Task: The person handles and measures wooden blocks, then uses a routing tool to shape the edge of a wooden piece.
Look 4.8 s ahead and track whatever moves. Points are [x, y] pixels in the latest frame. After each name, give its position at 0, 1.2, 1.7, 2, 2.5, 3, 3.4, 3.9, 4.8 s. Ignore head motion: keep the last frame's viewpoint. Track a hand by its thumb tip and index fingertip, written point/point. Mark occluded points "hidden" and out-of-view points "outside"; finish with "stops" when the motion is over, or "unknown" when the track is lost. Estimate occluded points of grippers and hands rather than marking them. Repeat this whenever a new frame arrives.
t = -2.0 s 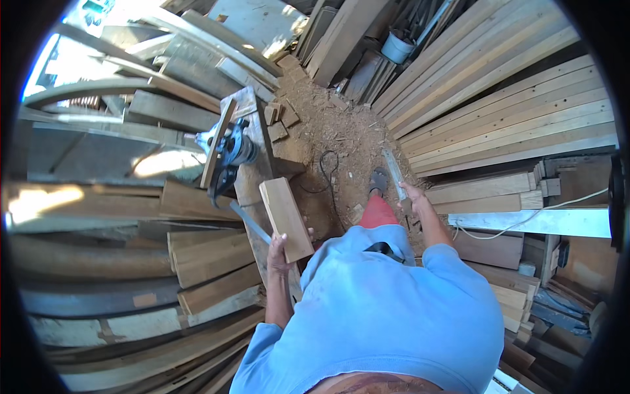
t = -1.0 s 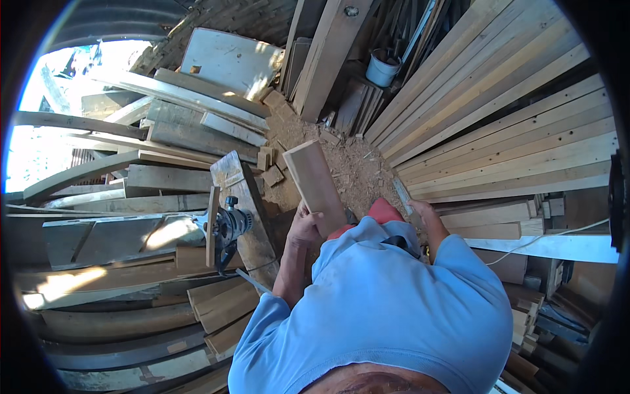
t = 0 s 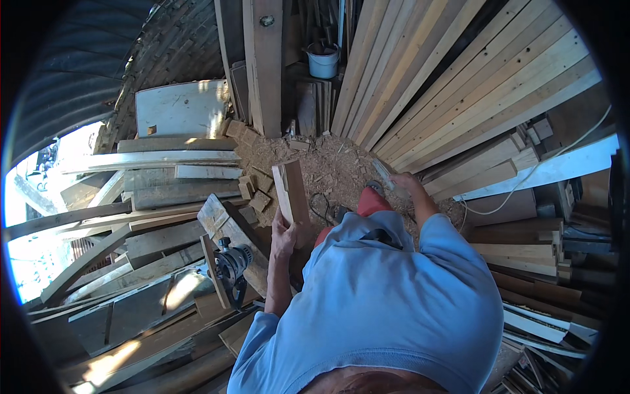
short pale wooden board: [292, 195] [271, 173] [289, 162] hidden hidden hidden [273, 175] [216, 302] [242, 327]
flat metal blade tool: [383, 173] [308, 134] hidden hidden hidden hidden hidden hidden hidden
brown wooden marking gauge block: hidden hidden hidden hidden hidden [334, 53] [289, 81] [242, 219] [260, 282]
left hand: [299, 224]/[292, 200] [290, 205]/[282, 190] [303, 189]/[296, 177] unknown
right hand: [388, 178]/[392, 182] [316, 126]/[321, 134] [330, 88]/[336, 89] [334, 63]/[338, 60] [335, 59]/[336, 56] [337, 48]/[343, 46] [298, 83]/[293, 80] [238, 208]/[234, 217] [252, 292]/[237, 275]

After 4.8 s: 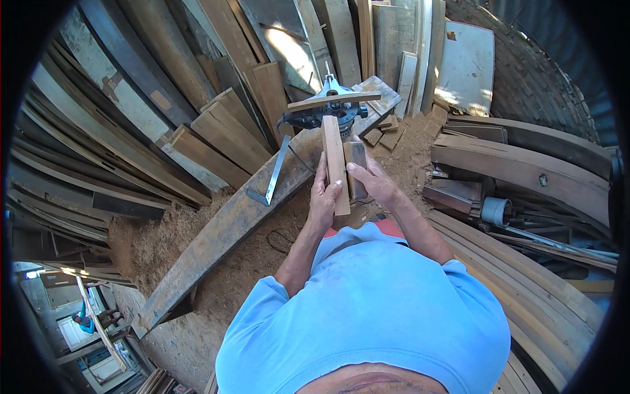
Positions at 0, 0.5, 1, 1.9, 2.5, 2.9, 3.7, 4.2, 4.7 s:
short pale wooden board: [336, 164] [267, 162] [242, 177] [241, 203] [238, 208] stops
brown wooden marking gauge block: [356, 169] [302, 162] [301, 174] [340, 191] [369, 198] [436, 212] [427, 187] [386, 187] [385, 218]
left hand: [339, 184]/[326, 154] [285, 176]/[281, 150] [254, 194]/[260, 172] [250, 225]/[239, 203] [345, 196]/[350, 185] [431, 209]/[432, 208] [430, 185]/[430, 187] [387, 190]/[382, 187] [387, 220]/[380, 218]
right hand: [351, 163]/[355, 138] [291, 159]/[312, 137] [302, 166]/[300, 162] [348, 189]/[340, 182] [380, 201]/[377, 193] [450, 217]/[437, 210] [439, 203]/[434, 205] [496, 217]/[492, 218] [501, 218]/[501, 217]

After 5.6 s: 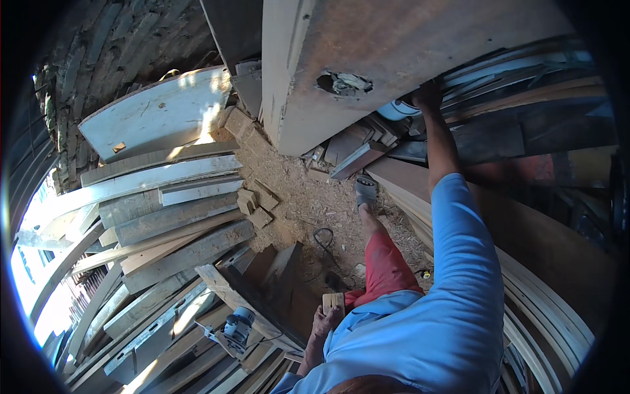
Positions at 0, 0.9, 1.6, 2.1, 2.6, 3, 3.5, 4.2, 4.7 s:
brown wooden marking gauge block: [334, 304] [330, 300] [316, 293] [267, 359] [284, 371] outside outside stops
red-handled pliers: hidden hidden [415, 126] [276, 360] [312, 370] outside outside outside outside
left hand: [335, 309]/[332, 307] [332, 302]/[329, 300] [318, 295]/[318, 288] [263, 364]/[263, 351] [281, 376]/[277, 365] outside/[278, 391] outside stops
right hand: [416, 86]/[420, 81] [419, 93]/[421, 87] [423, 136]/[427, 138] [294, 362]/[298, 362] [297, 369]/[299, 366] outside outside outside outside

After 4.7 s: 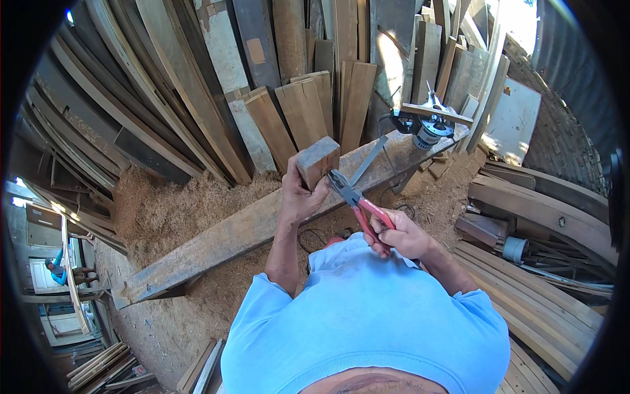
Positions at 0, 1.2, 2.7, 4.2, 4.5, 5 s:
short pale wooden board: [313, 188] [313, 188] [313, 188] [309, 192] [322, 216] [331, 221]
brown wooden marking gauge block: [319, 163] [322, 176] [300, 187] [357, 206] [346, 214] [344, 225]
red-handled pliers: [358, 204] [363, 213] [366, 191] [371, 168] stops
left hand: [325, 178]/[313, 155] [325, 190]/[317, 165] [305, 193]/[293, 175] [314, 210]/[297, 202] [312, 213]/[328, 221] [322, 220]/[337, 223]
right hand: [383, 239]/[381, 232] [386, 247]/[380, 243] [378, 215]/[369, 203] [361, 196]/[353, 192] [347, 206]/[343, 200] [338, 219]/[340, 211]

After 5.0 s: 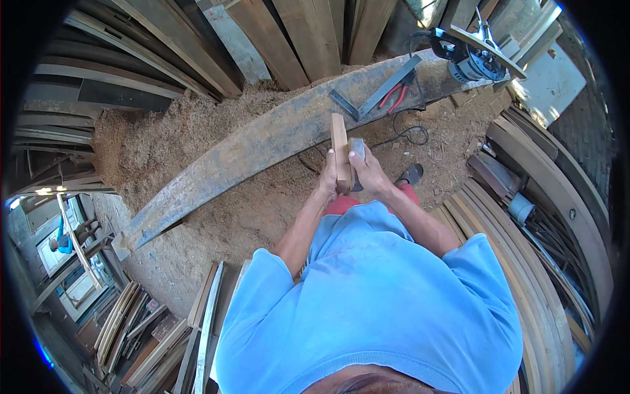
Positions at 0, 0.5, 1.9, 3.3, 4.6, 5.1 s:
short pale wooden board: [341, 152] [340, 152] [306, 146] stops
brown wooden marking gauge block: [357, 161] [356, 156] [324, 169] [312, 84] [339, 114] [315, 104]
red-handled pliers: [396, 94] [396, 94] [396, 90] [376, 218] [386, 178] [379, 197]
left hand: [329, 150]/[347, 152] [329, 152]/[347, 152] [325, 169]/[323, 158] [326, 99]/[304, 74] [338, 130]/[328, 102] [329, 120]/[311, 98]
right hand: [351, 154]/[353, 140] [351, 150]/[353, 137] [391, 100]/[411, 100] [402, 246]/[379, 220] [415, 216]/[406, 209] [408, 227]/[381, 205]

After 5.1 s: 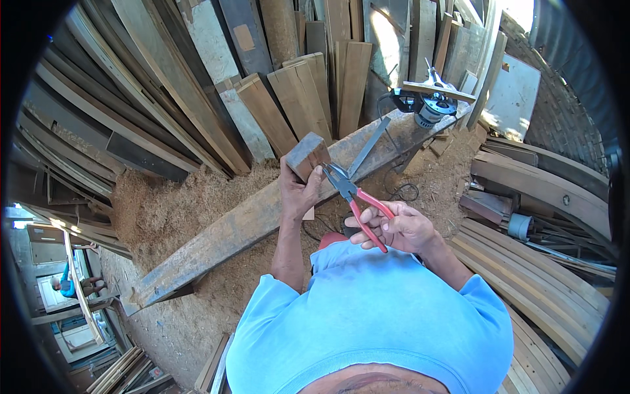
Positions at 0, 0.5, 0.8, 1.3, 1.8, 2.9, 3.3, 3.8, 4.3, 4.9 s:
short pale wooden board: [309, 213] [309, 213] [309, 213] [309, 213] [309, 213] [325, 189] [334, 185] [342, 186] [340, 187] [294, 163]
brown wooden marking gauge block: [309, 158] [311, 157] [318, 162] [305, 184] [322, 220] [343, 198] [350, 191] [354, 176] [349, 170] [370, 186]
red-handled pliers: [355, 202] [355, 200] [360, 201] [379, 175] [378, 149] stops
left hand: [320, 168]/[306, 154] [322, 167]/[307, 154] [325, 172]/[313, 156] [308, 187]/[297, 174] [312, 210]/[314, 208] [311, 194]/[333, 196] [320, 190]/[339, 185] [333, 189]/[356, 190] [329, 187]/[353, 188] [310, 175]/[293, 164]
right hand: [388, 231]/[363, 217] [385, 229]/[374, 219] [384, 234]/[377, 228] [383, 197]/[380, 193] [366, 172]/[376, 162] [347, 189]/[342, 178] [349, 190]/[353, 170] [351, 180]/[359, 157] [347, 174]/[354, 155] [387, 173]/[356, 173]

